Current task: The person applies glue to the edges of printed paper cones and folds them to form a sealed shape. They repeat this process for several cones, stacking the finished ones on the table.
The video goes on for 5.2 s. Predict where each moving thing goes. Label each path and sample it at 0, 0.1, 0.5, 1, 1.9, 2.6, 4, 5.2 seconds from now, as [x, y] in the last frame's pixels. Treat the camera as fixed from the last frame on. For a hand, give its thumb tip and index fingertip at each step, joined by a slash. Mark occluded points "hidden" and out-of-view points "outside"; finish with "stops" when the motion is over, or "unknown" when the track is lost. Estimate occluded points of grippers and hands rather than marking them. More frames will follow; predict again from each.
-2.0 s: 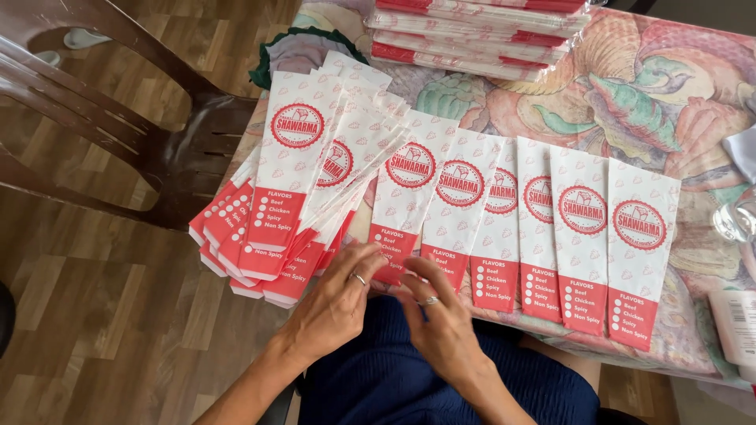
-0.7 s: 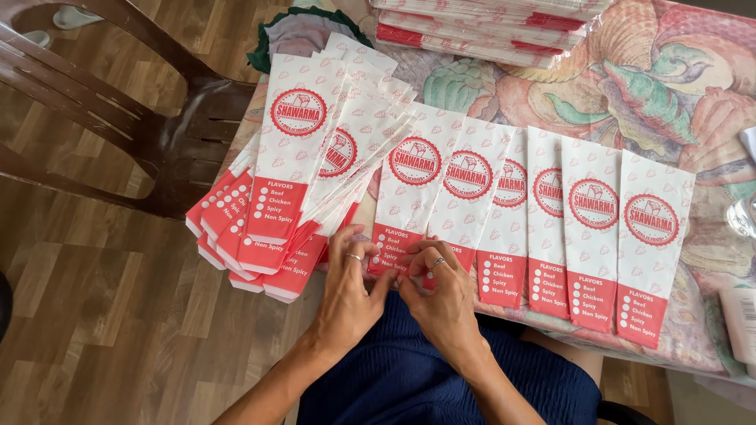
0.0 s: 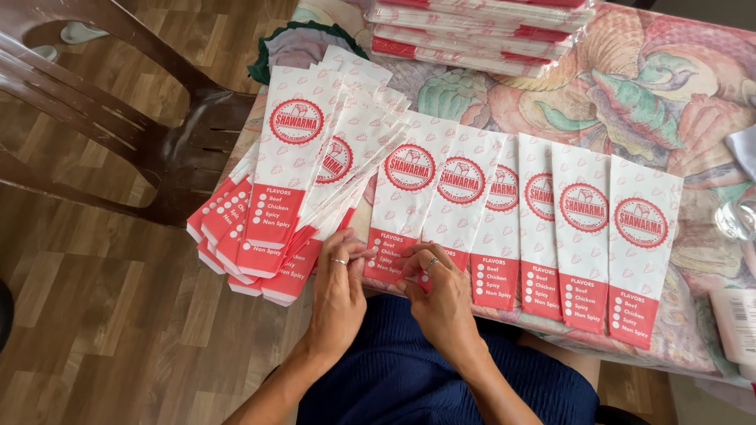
stack of folded red-and-white paper cones: [520, 228] [520, 228] [520, 228] [520, 228] [517, 217] [511, 213] [514, 253] [506, 254]
left hand: [356, 257]/[364, 251] [389, 272]/[368, 246] [367, 259]/[366, 246] [370, 265]/[386, 258] [504, 207]/[467, 180] [518, 249]/[489, 221] [438, 249]/[425, 209] [441, 248]/[429, 206]
right hand: [399, 282]/[408, 275] [397, 279]/[406, 274] [387, 276]/[406, 272] [452, 285]/[455, 249] [525, 229]/[575, 209] [510, 236]/[533, 210] [701, 289]/[623, 241] [610, 295]/[617, 291]

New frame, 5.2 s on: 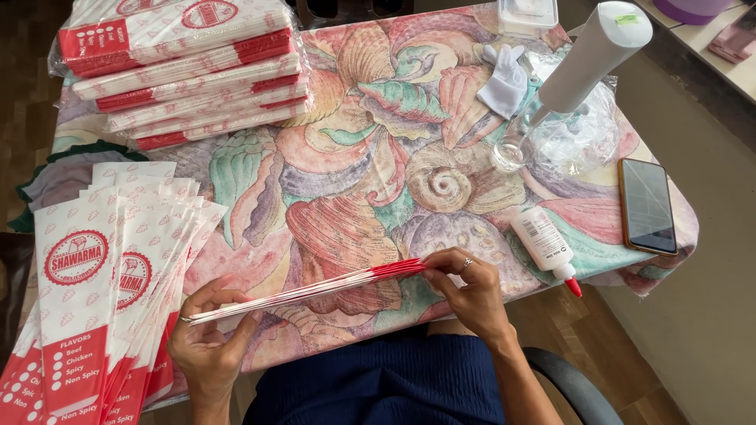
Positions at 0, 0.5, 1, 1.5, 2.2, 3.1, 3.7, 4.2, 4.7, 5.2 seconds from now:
stack of folded red-and-white paper cones: [307, 290] [308, 289] [311, 296] outside outside [291, 419] [390, 122] [380, 123] [394, 120] [397, 110]
clear spray bottle with white top: [569, 85] [569, 85] [569, 85] [569, 85] [569, 85] [569, 85] [569, 85] [569, 85] [672, 121] [707, 34]
red-and-white shawarma paper cone: [77, 301] [77, 301] [77, 301] [77, 301] [77, 301] [77, 301] [93, 294] [245, 238] [261, 219] [261, 219]
red-and-white shawarma paper cone: hidden hidden hidden hidden hidden hidden hidden [208, 227] [228, 205] [228, 205]
red-and-white shawarma paper cone: hidden hidden hidden hidden hidden hidden hidden [191, 246] [207, 211] [207, 211]
left hand: [261, 309]/[227, 279] [264, 308]/[229, 276] [257, 310]/[228, 281] [373, 415]/outside outside [290, 370]/[296, 349] [132, 319]/[117, 279] [279, 278]/[264, 250] [389, 197]/[387, 157] [401, 135]/[389, 86]
right hand: [425, 272]/[427, 267] [442, 261]/[431, 239] [424, 278]/[424, 279] [423, 387]/[408, 390] [381, 358]/[367, 380] [335, 364]/[324, 356] [469, 110]/[468, 98] [466, 99]/[480, 72] [616, 93]/[666, 107] [668, 55]/[730, 59]

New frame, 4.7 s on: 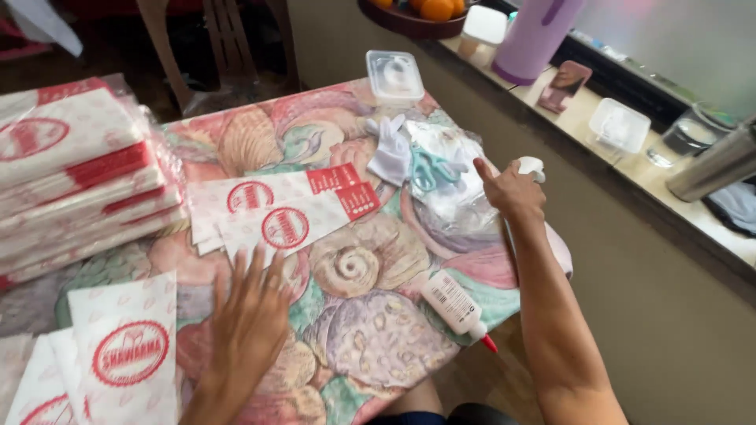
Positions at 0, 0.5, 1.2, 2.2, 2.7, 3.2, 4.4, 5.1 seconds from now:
stack of folded red-and-white paper cones: [281, 214] [286, 194] [276, 181] [275, 173] [284, 176] [282, 174] [287, 173] [281, 175]
clear spray bottle with white top: [522, 183] [524, 114] [359, 64] [372, 71] stops
left hand: [291, 294]/[281, 253] [297, 217]/[274, 169] [296, 205]/[294, 154] [278, 203]/[271, 142] [275, 214]/[269, 157] [274, 211]/[264, 150] [267, 211]/[269, 160] [272, 210]/[281, 148]
right hand: [478, 157]/[519, 160] [507, 126]/[551, 124] [348, 106]/[378, 74] [343, 185]/[315, 134] [341, 182]/[307, 134] [344, 173]/[332, 136] [356, 165]/[347, 146] [345, 183]/[321, 146]

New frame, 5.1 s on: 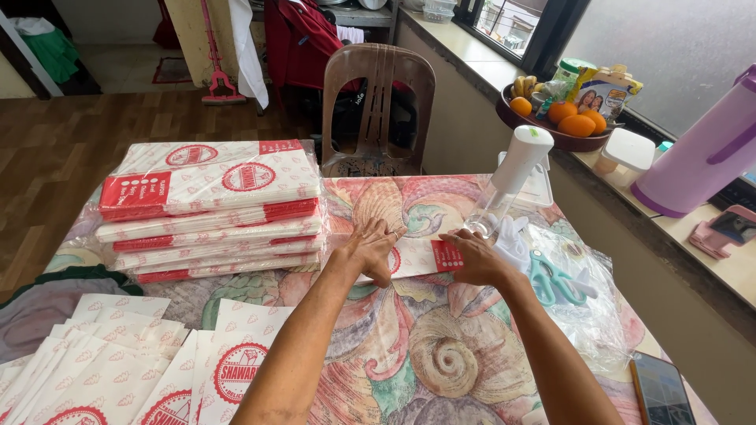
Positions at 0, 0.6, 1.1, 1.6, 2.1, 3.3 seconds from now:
stack of folded red-and-white paper cones: [404, 257] [413, 273] [414, 280] [411, 273] [411, 261] [402, 267]
red-and-white shawarma paper cone: [242, 378] [242, 378] [242, 378] [242, 378] outside [387, 422]
left hand: [382, 283]/[404, 229] [352, 273]/[356, 229] [378, 298]/[370, 256] [378, 279]/[373, 252] [252, 343]/[270, 316] outside
right hand: [454, 277]/[439, 235] [469, 278]/[465, 266] [468, 296]/[470, 258] [479, 274]/[477, 259] [475, 263]/[471, 256] outside

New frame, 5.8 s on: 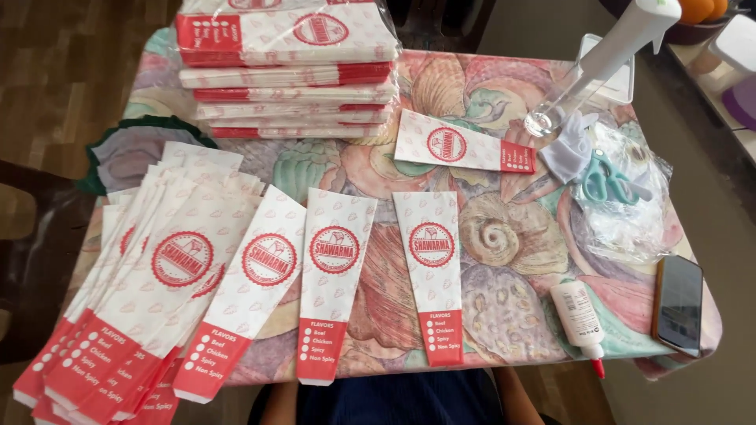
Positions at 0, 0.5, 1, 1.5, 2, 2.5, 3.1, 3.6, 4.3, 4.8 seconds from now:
red-and-white shawarma paper cone: [433, 274] [433, 274] [428, 269] [445, 267] [490, 262] stops
red-and-white shawarma paper cone: [331, 281] [331, 281] [331, 281] [331, 281] [389, 278] [400, 270] [398, 271] [396, 275] [405, 283] [430, 275]
red-and-white shawarma paper cone: [250, 290] [250, 290] [250, 290] [250, 290] [250, 290] [250, 290] [250, 290] [250, 290] [264, 288] [372, 292]

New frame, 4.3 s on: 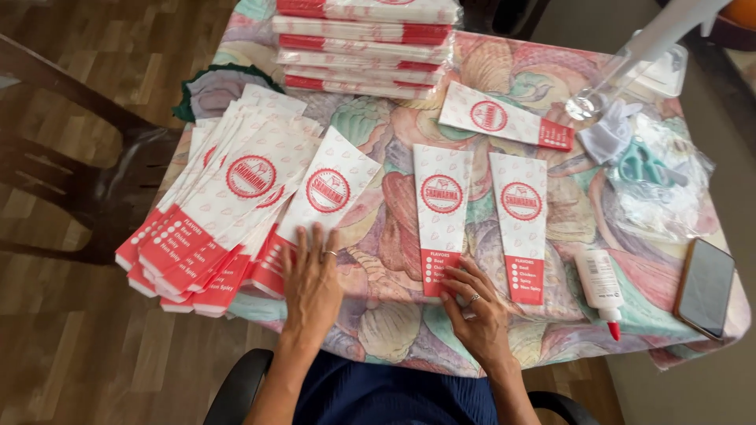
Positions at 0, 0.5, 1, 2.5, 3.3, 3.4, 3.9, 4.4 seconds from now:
red-and-white shawarma paper cone: [441, 220] [465, 213] [472, 220] [469, 220] [469, 220] [469, 220] [471, 217] [491, 223]
red-and-white shawarma paper cone: [315, 213] [406, 237] [409, 216] [424, 217] [424, 215] [424, 215] [425, 213] [446, 216]
left hand: [329, 268]/[333, 229] [349, 265]/[384, 245] [422, 265]/[417, 234] [410, 298]/[410, 285] [411, 283]/[409, 279] [410, 286]/[410, 280] [415, 284]/[417, 268] [449, 293]/[452, 267]
right hand: [443, 290]/[441, 283] [464, 291]/[463, 282] [473, 292]/[469, 278] [422, 303]/[421, 297] [422, 289]/[425, 293] [422, 289]/[425, 291] [466, 286]/[460, 270] [486, 293]/[480, 277]

